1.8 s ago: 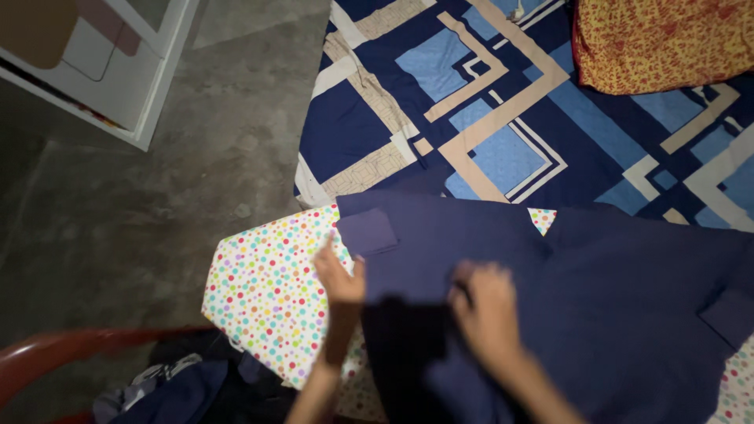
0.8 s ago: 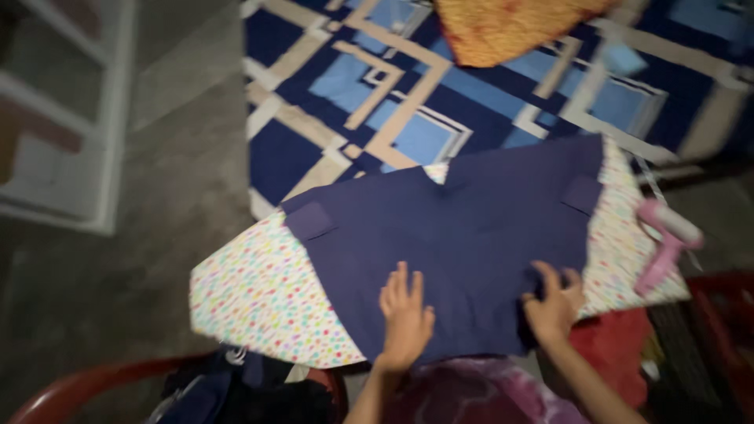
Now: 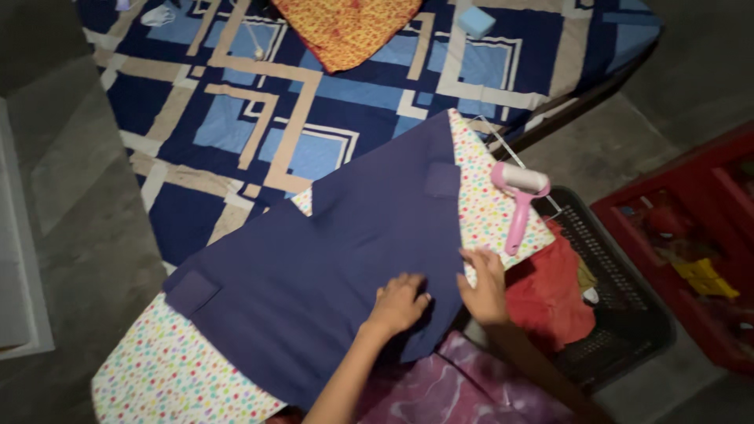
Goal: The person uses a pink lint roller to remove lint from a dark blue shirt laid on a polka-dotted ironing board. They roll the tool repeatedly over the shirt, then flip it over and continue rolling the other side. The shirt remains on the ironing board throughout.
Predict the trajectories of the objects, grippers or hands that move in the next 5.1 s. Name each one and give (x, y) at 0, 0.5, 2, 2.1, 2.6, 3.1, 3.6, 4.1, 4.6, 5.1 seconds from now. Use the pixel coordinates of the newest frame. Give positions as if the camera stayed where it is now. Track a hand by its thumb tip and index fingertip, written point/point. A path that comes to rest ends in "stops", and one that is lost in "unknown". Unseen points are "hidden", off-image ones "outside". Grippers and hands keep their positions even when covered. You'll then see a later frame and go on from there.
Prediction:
pink lint roller: (521, 197) (499, 200) (329, 327) (307, 331) (351, 310) (256, 317) (231, 291) (352, 314) (302, 311) (354, 328)
left hand: (430, 301)/(423, 280) (506, 313)/(506, 294) (281, 359)/(267, 368) (278, 363)/(269, 374) (245, 370)/(252, 368) (226, 380)/(230, 370) (259, 390)/(259, 377) outside (298, 398)/(291, 391) (263, 383)/(251, 389)
right hand: (464, 278)/(471, 253) (495, 234)/(511, 201) (356, 342)/(337, 326) (335, 348)/(314, 330) (358, 339)/(345, 317) (239, 352)/(233, 327) (222, 321)/(225, 310) (364, 347)/(351, 327) (321, 342)/(309, 324) (366, 354)/(339, 334)

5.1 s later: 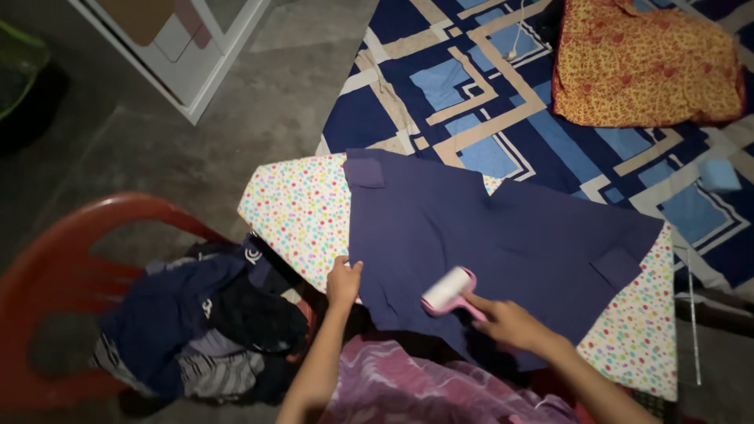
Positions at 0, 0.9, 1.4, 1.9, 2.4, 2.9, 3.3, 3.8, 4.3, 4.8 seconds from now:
pink lint roller: (452, 294) (423, 247) (400, 213) (389, 192) (435, 285) (356, 180) (449, 292) (366, 250) (403, 233) (450, 237)
left hand: (360, 264)/(345, 259) (353, 173)/(347, 172) (356, 251)/(352, 251) (333, 230)/(329, 230) (354, 235)/(358, 207) (333, 221)/(325, 197) (320, 228)/(320, 194) (333, 221)/(328, 202) (354, 228)/(343, 233) (357, 200)/(355, 166)
right hand: (476, 319)/(462, 287) (427, 284)/(433, 251) (409, 236)/(407, 221) (394, 212)/(395, 206) (454, 306)/(448, 283) (364, 204)/(365, 187) (475, 313)/(456, 289) (389, 268)/(375, 251) (420, 257)/(414, 241) (468, 265)/(468, 242)

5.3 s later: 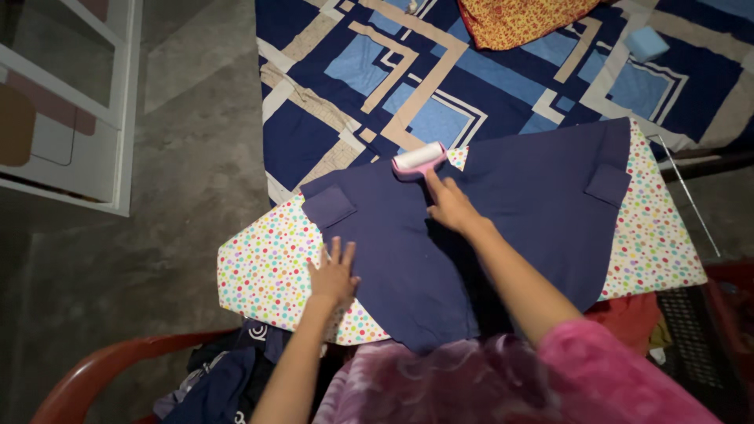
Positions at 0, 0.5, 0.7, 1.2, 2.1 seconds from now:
pink lint roller: (422, 164) (474, 282) (441, 210) (428, 251) (449, 287)
left hand: (359, 277)/(349, 246) (381, 268)/(357, 239) (388, 280)/(365, 245) (333, 244)/(307, 215) (331, 252)/(313, 232)
right hand: (430, 213)/(429, 174) (507, 331)/(486, 286) (471, 251)/(453, 220) (459, 306)/(442, 262) (487, 343)/(460, 288)

